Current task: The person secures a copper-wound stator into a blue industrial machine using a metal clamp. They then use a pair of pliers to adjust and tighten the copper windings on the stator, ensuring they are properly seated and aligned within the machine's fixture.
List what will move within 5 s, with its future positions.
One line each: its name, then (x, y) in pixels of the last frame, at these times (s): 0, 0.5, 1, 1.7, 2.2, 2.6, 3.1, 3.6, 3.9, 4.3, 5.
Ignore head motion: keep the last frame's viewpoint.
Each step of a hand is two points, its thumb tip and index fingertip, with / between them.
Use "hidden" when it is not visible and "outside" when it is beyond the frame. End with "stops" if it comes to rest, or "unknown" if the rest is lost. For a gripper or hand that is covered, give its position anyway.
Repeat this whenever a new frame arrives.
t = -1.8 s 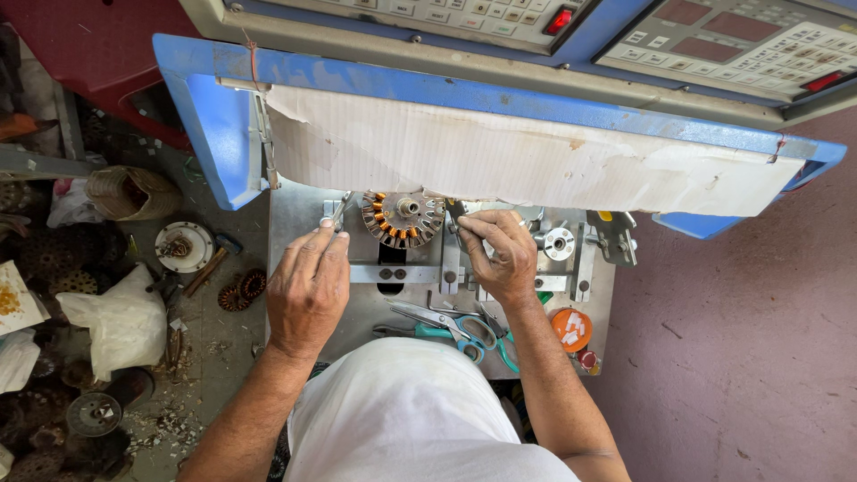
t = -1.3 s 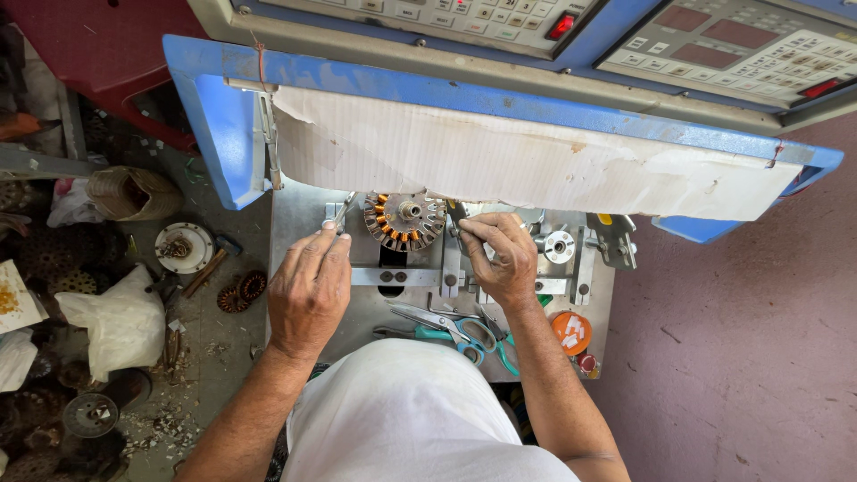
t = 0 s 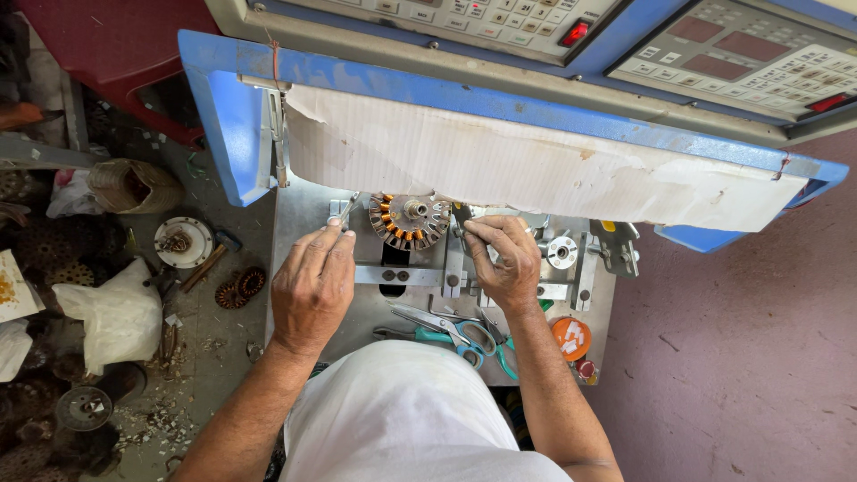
left hand: (347, 243)/(349, 230) (346, 245)/(348, 232) (346, 248)/(349, 235) (346, 269)/(347, 251) (315, 350)/(310, 332) (303, 372)/(312, 338) (302, 371)/(311, 334) (303, 369)/(313, 334) (304, 371)/(313, 335) (303, 370)/(313, 334) (308, 358)/(311, 320)

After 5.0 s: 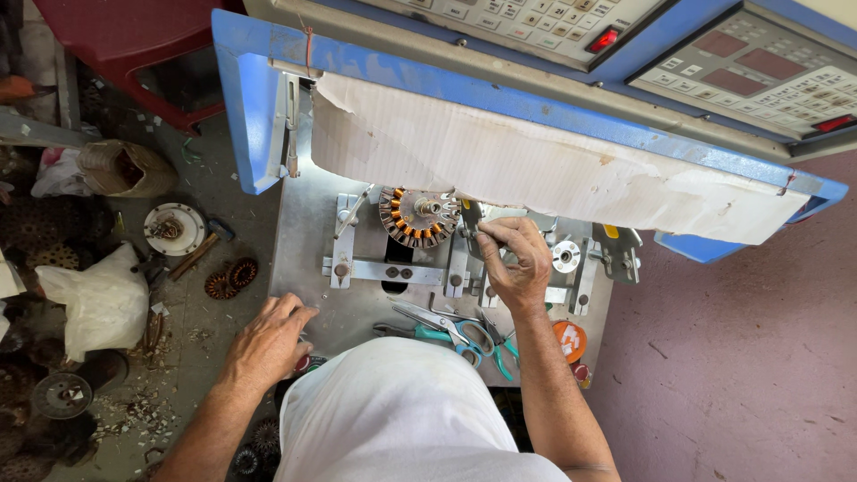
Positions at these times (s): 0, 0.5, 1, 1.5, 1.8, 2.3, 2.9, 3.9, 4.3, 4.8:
left hand: (308, 350)/(311, 312) (342, 298)/(317, 265) (351, 298)/(325, 258) stops

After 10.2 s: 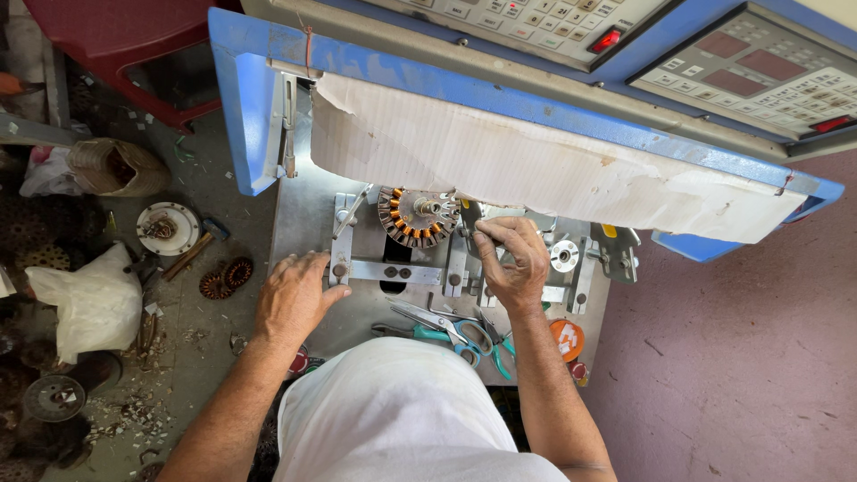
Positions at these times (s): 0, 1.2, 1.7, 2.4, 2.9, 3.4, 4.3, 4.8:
left hand: (349, 294)/(323, 258) (348, 294)/(322, 258) (348, 295)/(322, 258) (340, 301)/(320, 255) (334, 312)/(323, 250) (338, 294)/(322, 253) (333, 315)/(319, 255) (316, 347)/(321, 264)

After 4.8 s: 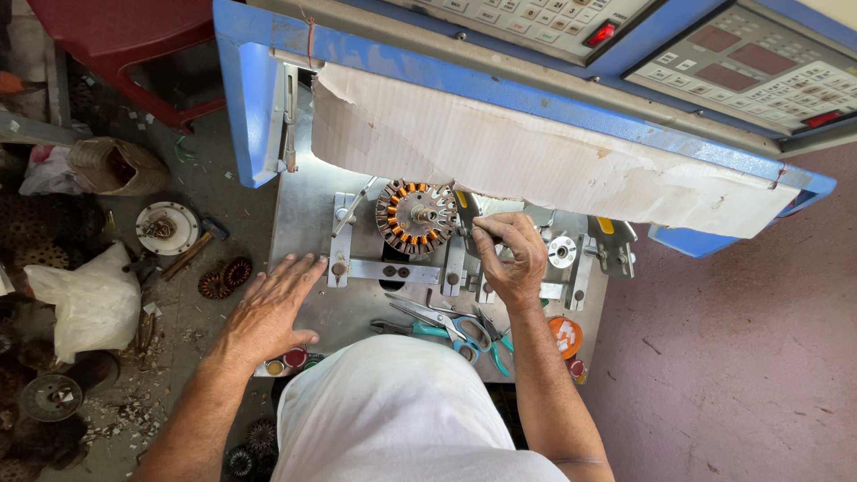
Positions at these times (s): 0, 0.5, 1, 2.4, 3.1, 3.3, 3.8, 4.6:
left hand: (316, 342)/(322, 260) (304, 362)/(321, 276) (293, 373)/(318, 302) (294, 374)/(320, 304) (363, 287)/(356, 269) (383, 230)/(386, 198) (373, 193)/(393, 184) (374, 193)/(389, 187)
right hand: (477, 229)/(477, 223) (477, 229)/(477, 222) (477, 228)/(477, 222) (475, 228)/(475, 222) (463, 198)/(466, 195) (435, 173)/(447, 156) (438, 171)/(447, 159) (444, 178)/(460, 170)

